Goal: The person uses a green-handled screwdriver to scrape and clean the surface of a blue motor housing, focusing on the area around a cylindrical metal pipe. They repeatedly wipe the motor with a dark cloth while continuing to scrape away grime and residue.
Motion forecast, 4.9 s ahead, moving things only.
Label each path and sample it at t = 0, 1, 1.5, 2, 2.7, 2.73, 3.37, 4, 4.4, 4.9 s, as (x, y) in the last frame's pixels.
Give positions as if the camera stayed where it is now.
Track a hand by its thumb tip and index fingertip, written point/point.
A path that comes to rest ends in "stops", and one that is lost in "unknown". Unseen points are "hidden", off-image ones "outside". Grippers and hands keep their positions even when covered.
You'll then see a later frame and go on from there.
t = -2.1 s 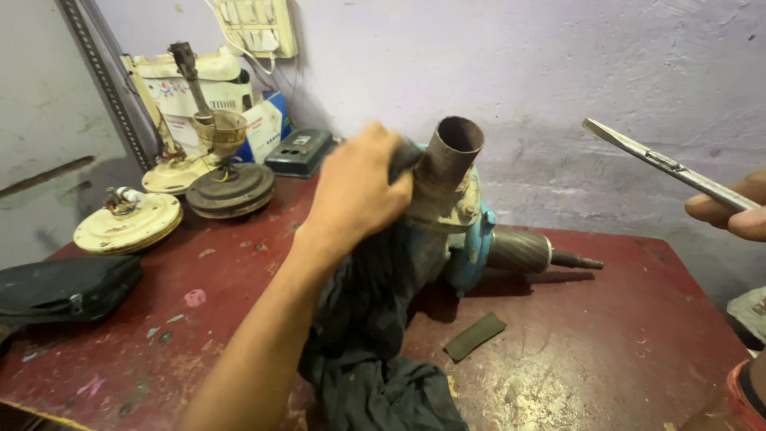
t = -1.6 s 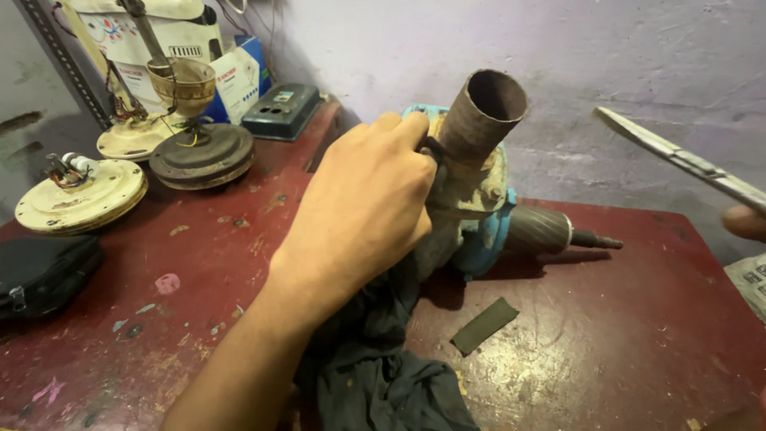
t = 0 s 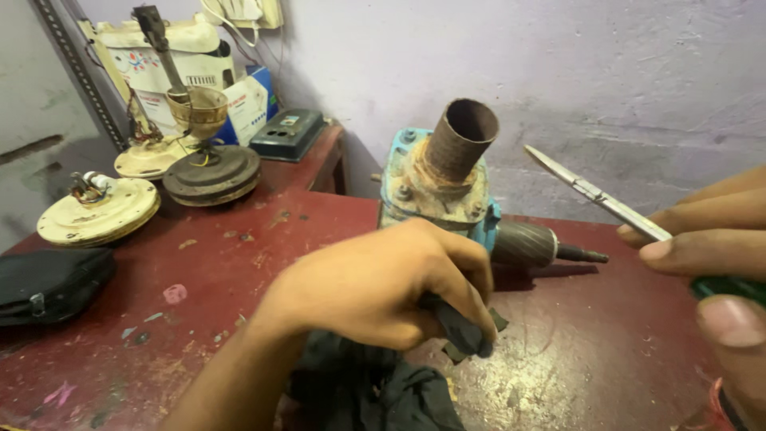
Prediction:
green-handled screwdriver: hidden (673, 246) (665, 251) (616, 268) (621, 255) (624, 255) (630, 245) (589, 142) (511, 186) (528, 157)
dark cloth: (371, 371) (386, 370) (384, 368) (380, 376) (385, 332) (386, 325) (357, 302) (364, 334) (366, 339) (370, 330)
left hand: (424, 302)/(477, 297) (476, 275)/(492, 266) (438, 222)/(443, 215) (474, 240)/(487, 229) (436, 189)/(439, 174) (429, 177)/(431, 161) (369, 127)/(365, 114) (413, 159)/(419, 120) (433, 166)/(432, 132) (426, 154)/(437, 130)

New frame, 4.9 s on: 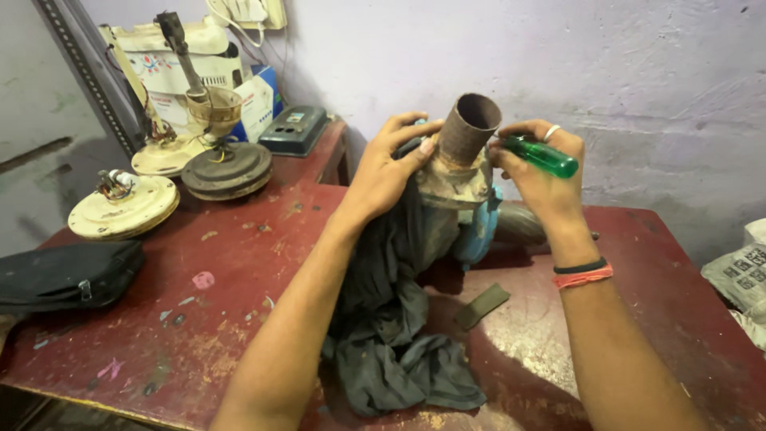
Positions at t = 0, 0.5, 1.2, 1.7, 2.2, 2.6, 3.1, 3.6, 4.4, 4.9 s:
green-handled screwdriver: (517, 145) (542, 137) (568, 149) (585, 150) (586, 146) (543, 180) (539, 192) (578, 159) stops
left hand: (430, 144)/(438, 123) (428, 134)/(438, 127) (425, 137)/(438, 128) (422, 138)/(435, 127) (425, 135)/(436, 126) (421, 136)/(433, 129) (423, 138)/(433, 130) (421, 136)/(431, 127) (423, 136)/(429, 125) (425, 207)/(391, 177)
right hand: (495, 143)/(500, 133) (511, 130)/(517, 122) (539, 130)/(547, 137) (553, 143)/(554, 148) (549, 137)/(532, 150) (514, 166)/(511, 157) (504, 178)/(500, 163) (529, 161)/(521, 157) (534, 163)/(531, 163) (533, 160)/(528, 161)

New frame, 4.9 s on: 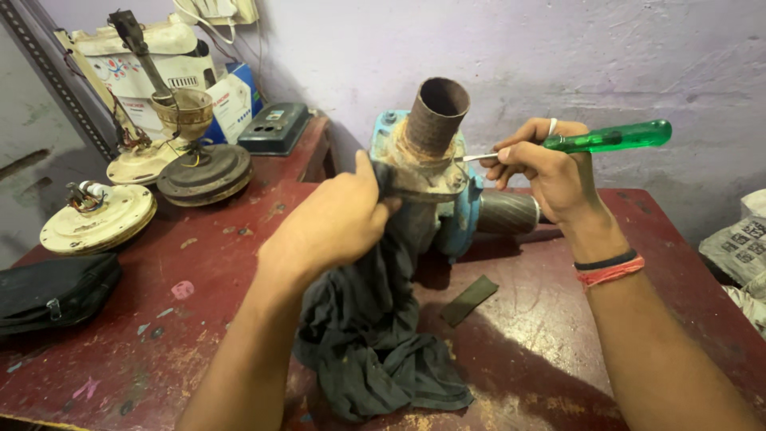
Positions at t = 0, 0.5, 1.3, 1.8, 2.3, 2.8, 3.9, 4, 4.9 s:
green-handled screwdriver: (554, 146) (560, 140) (554, 149) (555, 151) (553, 145) (543, 148) (542, 149) stops
dark cloth: (365, 317) (321, 277) (322, 293) (358, 324) (356, 317) (353, 301) (359, 307) (363, 314) (332, 315)
left hand: (396, 204)/(361, 173) (236, 76)/(237, 76) (415, 223)/(396, 176) (404, 195)/(404, 194) (404, 152)/(382, 112) (404, 165)/(368, 152) (404, 170)/(392, 140) (400, 169)/(388, 154) (361, 193)/(373, 172)
right hand: (510, 147)/(504, 149) (514, 137)/(506, 138) (508, 141)/(502, 141) (508, 143)/(502, 142) (510, 122)/(504, 119) (499, 133)/(492, 131) (495, 134)/(488, 132) stops

